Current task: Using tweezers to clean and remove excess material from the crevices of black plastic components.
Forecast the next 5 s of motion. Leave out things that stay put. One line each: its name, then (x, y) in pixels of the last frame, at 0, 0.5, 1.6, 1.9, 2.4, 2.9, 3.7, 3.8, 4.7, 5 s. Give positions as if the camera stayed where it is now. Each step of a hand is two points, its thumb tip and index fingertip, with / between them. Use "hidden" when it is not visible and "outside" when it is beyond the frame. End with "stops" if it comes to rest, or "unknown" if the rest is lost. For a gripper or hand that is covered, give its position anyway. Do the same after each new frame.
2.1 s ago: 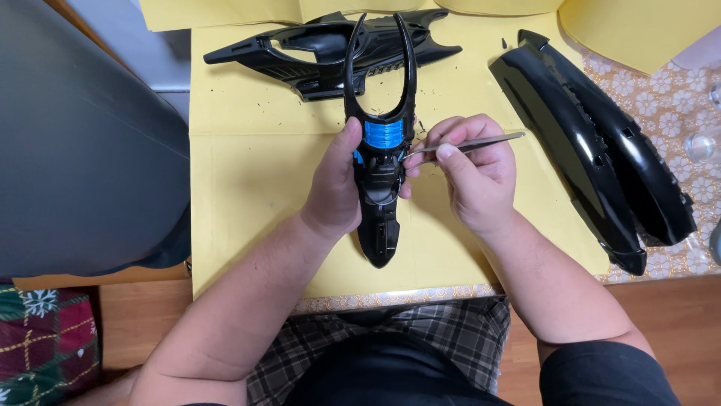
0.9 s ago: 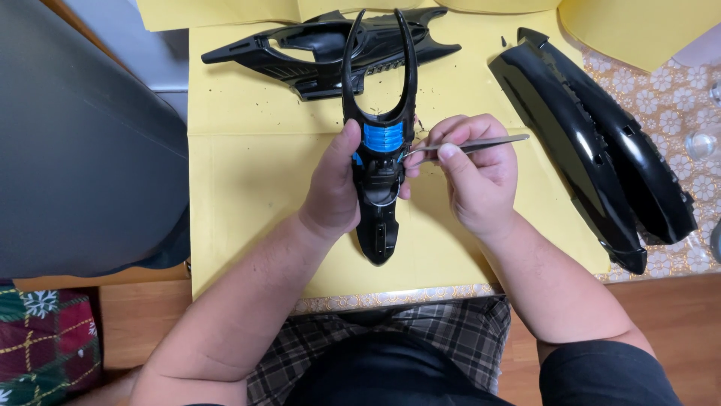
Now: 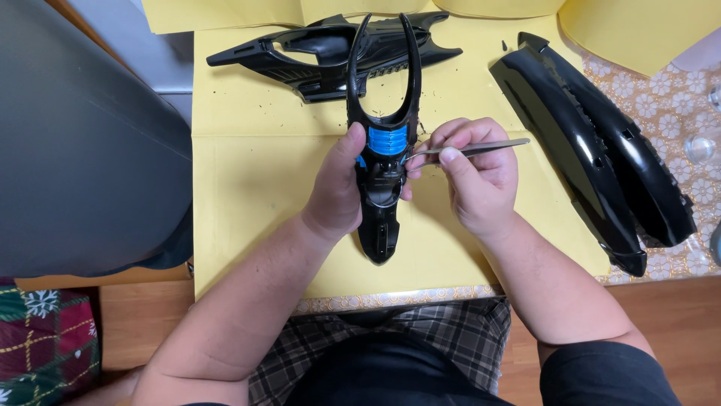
black two-pronged plastic part with blue ribs: (384, 152) (366, 136) (401, 162) stops
left hand: (363, 127)/(416, 138) (340, 112)/(389, 127) (374, 135)/(415, 139) (377, 136)/(414, 139) (379, 134)/(417, 136) (383, 135)/(417, 135) (379, 132)/(417, 135) (378, 132)/(416, 135) (376, 136)/(414, 130) (374, 138)/(413, 130)
right hand: (445, 150)/(456, 148) (454, 162)/(448, 147) (416, 168)/(419, 135) (421, 171)/(418, 139) (415, 173)/(415, 140) (418, 171)/(415, 142) (413, 174)/(414, 136) stops

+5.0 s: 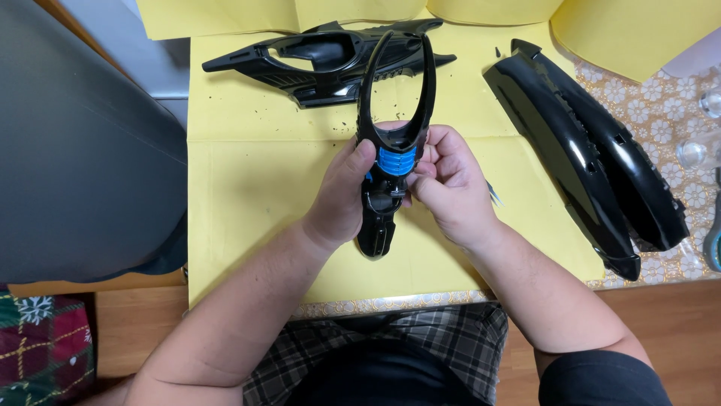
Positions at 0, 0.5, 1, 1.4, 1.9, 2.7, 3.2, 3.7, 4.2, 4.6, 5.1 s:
black two-pronged plastic part with blue ribs: (393, 170) (393, 171) (396, 174) (394, 172) (378, 152) (396, 168) stops
left hand: (368, 144)/(407, 136) (371, 141)/(409, 137) (375, 145)/(411, 135) (371, 140)/(412, 140) (357, 130)/(408, 140) (374, 140)/(414, 138) (370, 140)/(416, 138) (377, 139)/(415, 139) stops
right hand: (406, 180)/(409, 143) (405, 180)/(408, 144) (406, 185)/(409, 149) (406, 184)/(408, 148) (434, 154)/(435, 132) (411, 176)/(408, 137) (418, 170)/(410, 137) (412, 171)/(406, 137) stops

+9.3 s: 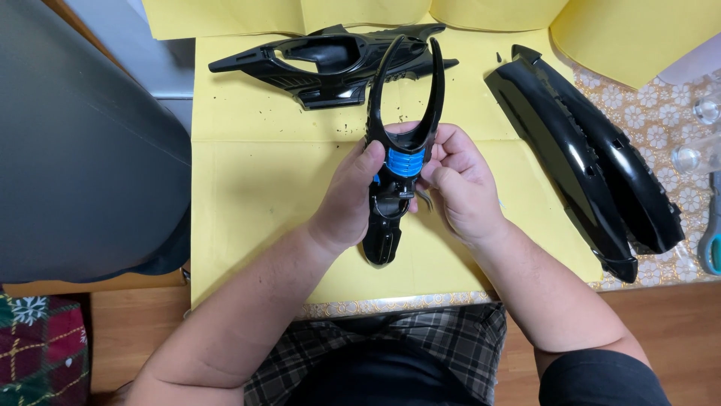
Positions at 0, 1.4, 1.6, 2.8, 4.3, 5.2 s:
black two-pronged plastic part with blue ribs: (401, 171) (371, 143) (360, 133) (388, 146) (400, 158) (400, 158)
curved-tip metal tweezers: (420, 192) (420, 192) (420, 192) (499, 142) (488, 152) (487, 145)
left hand: (381, 143)/(417, 137) (345, 119)/(395, 125) (334, 107)/(391, 116) (356, 121)/(414, 130) (369, 134)/(413, 124) (368, 133)/(415, 123)
right hand: (418, 172)/(413, 138) (446, 155)/(438, 150) (421, 204)/(429, 189) (446, 147)/(452, 141) (433, 155)/(438, 154) (434, 152)/(441, 151)

